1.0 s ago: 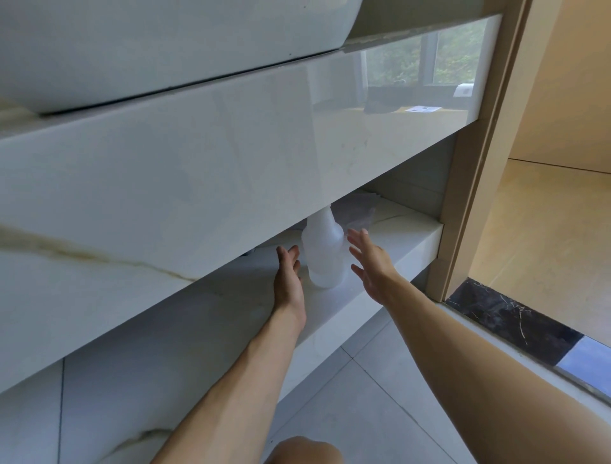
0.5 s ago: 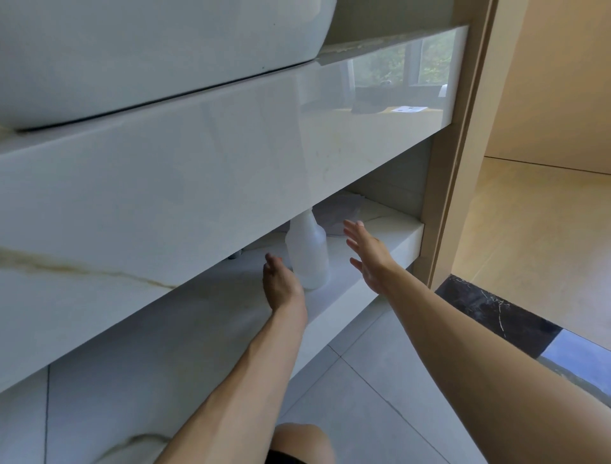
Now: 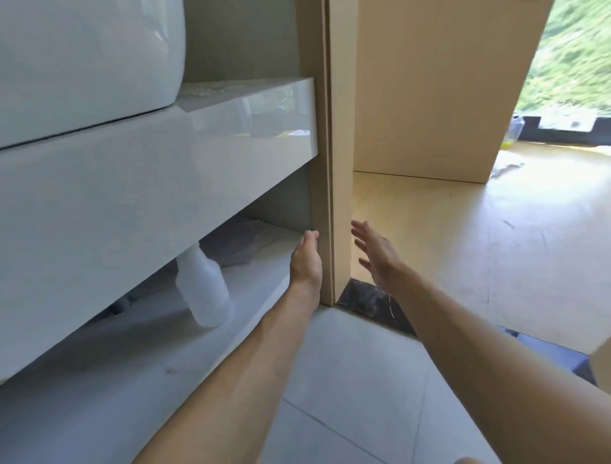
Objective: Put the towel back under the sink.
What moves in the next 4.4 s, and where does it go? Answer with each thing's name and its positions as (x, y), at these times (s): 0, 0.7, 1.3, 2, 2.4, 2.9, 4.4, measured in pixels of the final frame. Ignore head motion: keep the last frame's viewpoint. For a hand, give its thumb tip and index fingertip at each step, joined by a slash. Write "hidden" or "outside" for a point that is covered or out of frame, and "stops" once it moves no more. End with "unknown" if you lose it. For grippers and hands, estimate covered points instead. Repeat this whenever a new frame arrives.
left hand: (310, 233)/(321, 230) outside unknown
right hand: (365, 222)/(352, 222) outside unknown

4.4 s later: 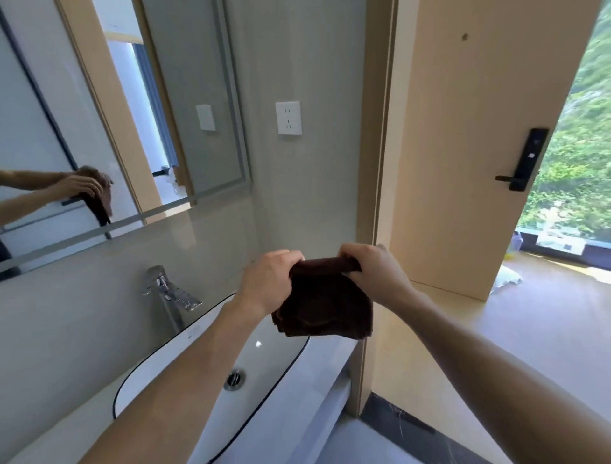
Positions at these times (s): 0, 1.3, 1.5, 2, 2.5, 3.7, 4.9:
dark brown towel: (325, 298) (400, 369) (406, 390) (375, 445) outside outside outside
left hand: (282, 273)/(301, 267) (375, 352)/(382, 348) (381, 378)/(389, 371) (360, 450)/(363, 435) outside outside outside
right hand: (350, 270)/(342, 269) (423, 357)/(415, 352) (428, 377)/(419, 373) (394, 428)/(386, 423) (345, 440)/(342, 442) outside outside

